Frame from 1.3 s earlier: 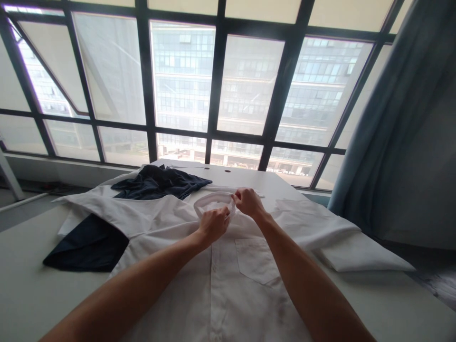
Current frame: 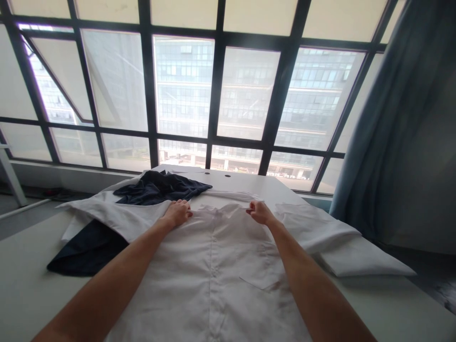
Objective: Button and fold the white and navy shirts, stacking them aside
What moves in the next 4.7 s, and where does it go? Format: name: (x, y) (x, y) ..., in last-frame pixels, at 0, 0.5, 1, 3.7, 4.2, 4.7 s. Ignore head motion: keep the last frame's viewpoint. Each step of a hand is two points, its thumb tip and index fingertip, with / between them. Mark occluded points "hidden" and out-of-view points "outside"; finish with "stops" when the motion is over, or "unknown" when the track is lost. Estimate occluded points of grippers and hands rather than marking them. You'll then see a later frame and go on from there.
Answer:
white button-up shirt: (212, 271) (212, 263) (215, 248) (214, 290) (211, 301) (209, 283)
left hand: (191, 213)/(189, 212) (186, 189)/(185, 193) (190, 176)/(187, 178) (164, 226)/(171, 216) (157, 219)/(165, 216) (184, 210)/(185, 207)
right hand: (248, 212)/(248, 211) (253, 202)/(255, 201) (250, 186)/(253, 186) unknown

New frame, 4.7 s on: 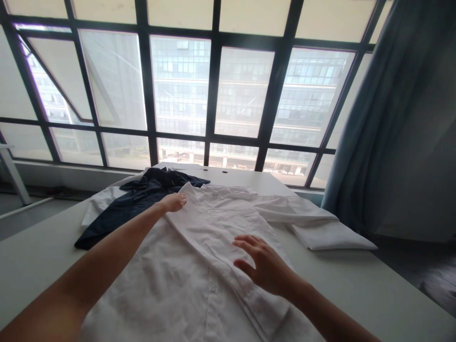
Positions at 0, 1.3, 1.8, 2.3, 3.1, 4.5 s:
left hand: (185, 201)/(186, 199) (184, 217)/(180, 207) (186, 220)/(185, 212) (186, 217)/(185, 212) (170, 249)/(177, 240) (192, 314)/(214, 270)
right hand: (234, 262)/(229, 244) (217, 309)/(209, 267) (289, 205)/(290, 213) unknown

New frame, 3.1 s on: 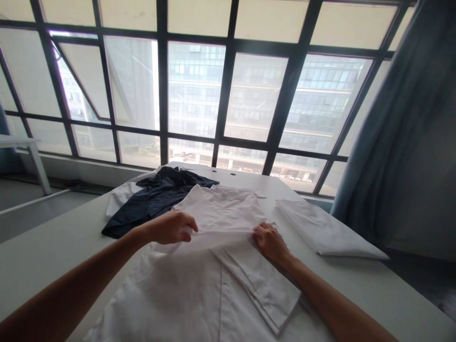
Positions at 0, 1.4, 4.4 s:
white button-up shirt: (219, 261) (224, 263) (220, 231)
left hand: (191, 240)/(196, 233) (211, 299)/(229, 263) (202, 175)/(200, 168)
right hand: (257, 235)/(252, 231) (259, 230)/(262, 227) (254, 180)/(262, 174)

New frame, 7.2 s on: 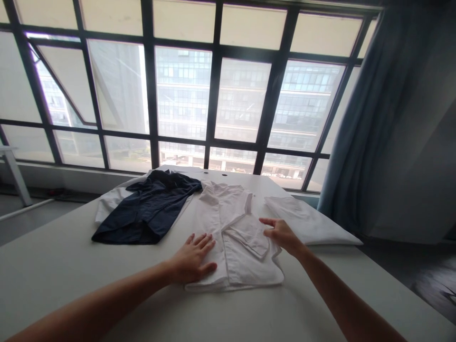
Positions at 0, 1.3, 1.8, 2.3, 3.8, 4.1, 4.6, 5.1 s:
white button-up shirt: (229, 237) (225, 251) (225, 260) (225, 262) (220, 240) (224, 240) (222, 241) (224, 237)
right hand: (265, 234)/(258, 220) (235, 264)/(233, 250) (228, 262)/(231, 270) (223, 265)/(220, 251) (213, 283)/(205, 258) (212, 276)/(205, 258) (208, 280)/(201, 262) (210, 278)/(203, 262)

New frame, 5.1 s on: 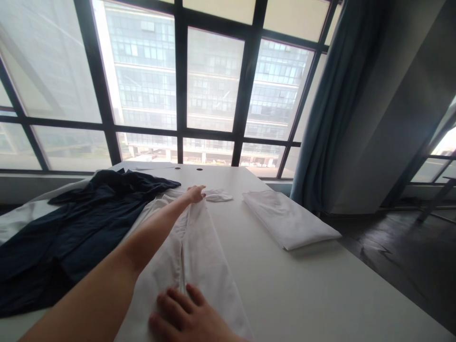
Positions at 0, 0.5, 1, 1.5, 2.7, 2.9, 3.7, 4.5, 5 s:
white button-up shirt: (187, 264) (180, 269) (180, 278) (182, 271) outside (183, 253) (177, 248) (171, 250) (173, 295)
right hand: outside/(149, 320) outside/(152, 303) (167, 328)/(164, 290) (174, 313)/(168, 281) (222, 328)/(215, 306) (228, 278)/(223, 292) (212, 237)/(216, 230) (214, 259)/(221, 257) (228, 325)/(225, 302)

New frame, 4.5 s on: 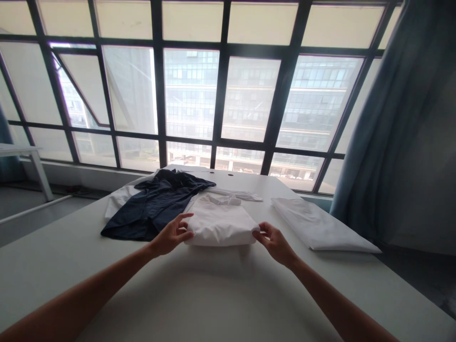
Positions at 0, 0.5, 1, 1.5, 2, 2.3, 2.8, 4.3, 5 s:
white button-up shirt: (221, 220) (221, 248) (223, 238) (223, 242) (225, 243) (225, 242) (222, 241) (228, 273) (228, 275)
left hand: (194, 233)/(194, 215) (189, 265)/(192, 236) (196, 214)/(195, 204) (195, 226)/(192, 218) (195, 272)/(197, 246) (193, 273)/(197, 249) (218, 265)/(224, 244) (201, 219)/(199, 213) (213, 227)/(210, 215)
right hand: (251, 230)/(254, 234) (259, 272)/(256, 264) (247, 224)/(249, 221) (250, 235)/(255, 235) (260, 266)/(259, 254) (263, 270)/(260, 257) (230, 250)/(234, 230) (248, 222)/(249, 216) (241, 226)/(245, 217)

